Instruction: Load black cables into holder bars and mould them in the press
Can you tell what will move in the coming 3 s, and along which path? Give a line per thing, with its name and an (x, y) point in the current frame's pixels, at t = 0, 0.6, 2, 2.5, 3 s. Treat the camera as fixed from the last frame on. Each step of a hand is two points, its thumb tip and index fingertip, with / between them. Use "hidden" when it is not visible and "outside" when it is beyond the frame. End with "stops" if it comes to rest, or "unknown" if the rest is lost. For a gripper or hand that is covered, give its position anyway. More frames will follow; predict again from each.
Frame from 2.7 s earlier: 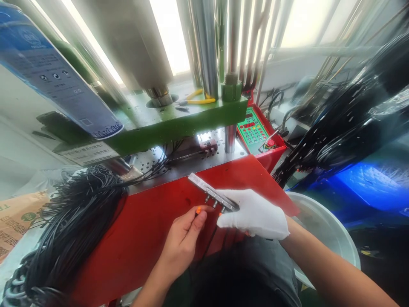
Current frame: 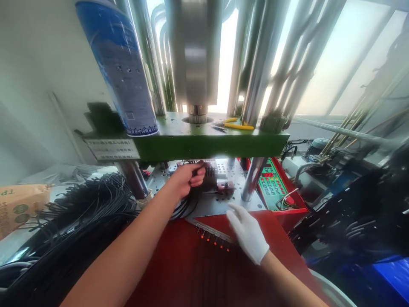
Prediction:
metal holder bar with pins: (203, 167) (235, 243) (219, 249) (239, 268) (249, 226)
bunch of black cables with moulded plugs: (187, 203) outside outside outside outside
left hand: (203, 165)/(211, 170) outside (196, 238)/(214, 234) (215, 245)/(234, 249) (229, 274)/(239, 276)
right hand: (231, 211)/(227, 208) (275, 227)/(263, 234) unknown

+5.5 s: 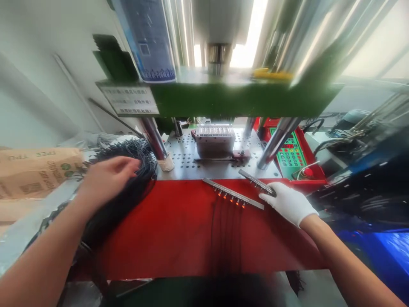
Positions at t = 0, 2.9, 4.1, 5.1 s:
metal holder bar with pins: (233, 194) (219, 130) (215, 127) (215, 127)
metal holder bar with pins: (257, 182) (301, 181) stops
bunch of black cables with orange tips: (227, 230) (218, 163) (218, 169) (218, 169)
left hand: (140, 168)/(138, 166) (205, 128)/(205, 131) (219, 142)/(215, 139) (209, 143)/(205, 140)

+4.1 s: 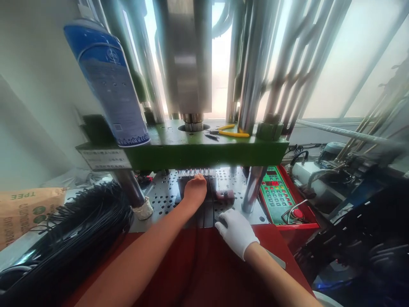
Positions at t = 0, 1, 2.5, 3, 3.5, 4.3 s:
left hand: (204, 185)/(200, 182) (194, 186)/(190, 183) (213, 177)/(208, 177) (222, 178)/(218, 180) (199, 197)/(202, 192) (190, 182)/(184, 183)
right hand: (219, 223)/(221, 221) (218, 224)/(221, 222) (303, 194)/(308, 198) (310, 183)/(305, 186) (230, 201)/(228, 206) (231, 211)/(230, 224)

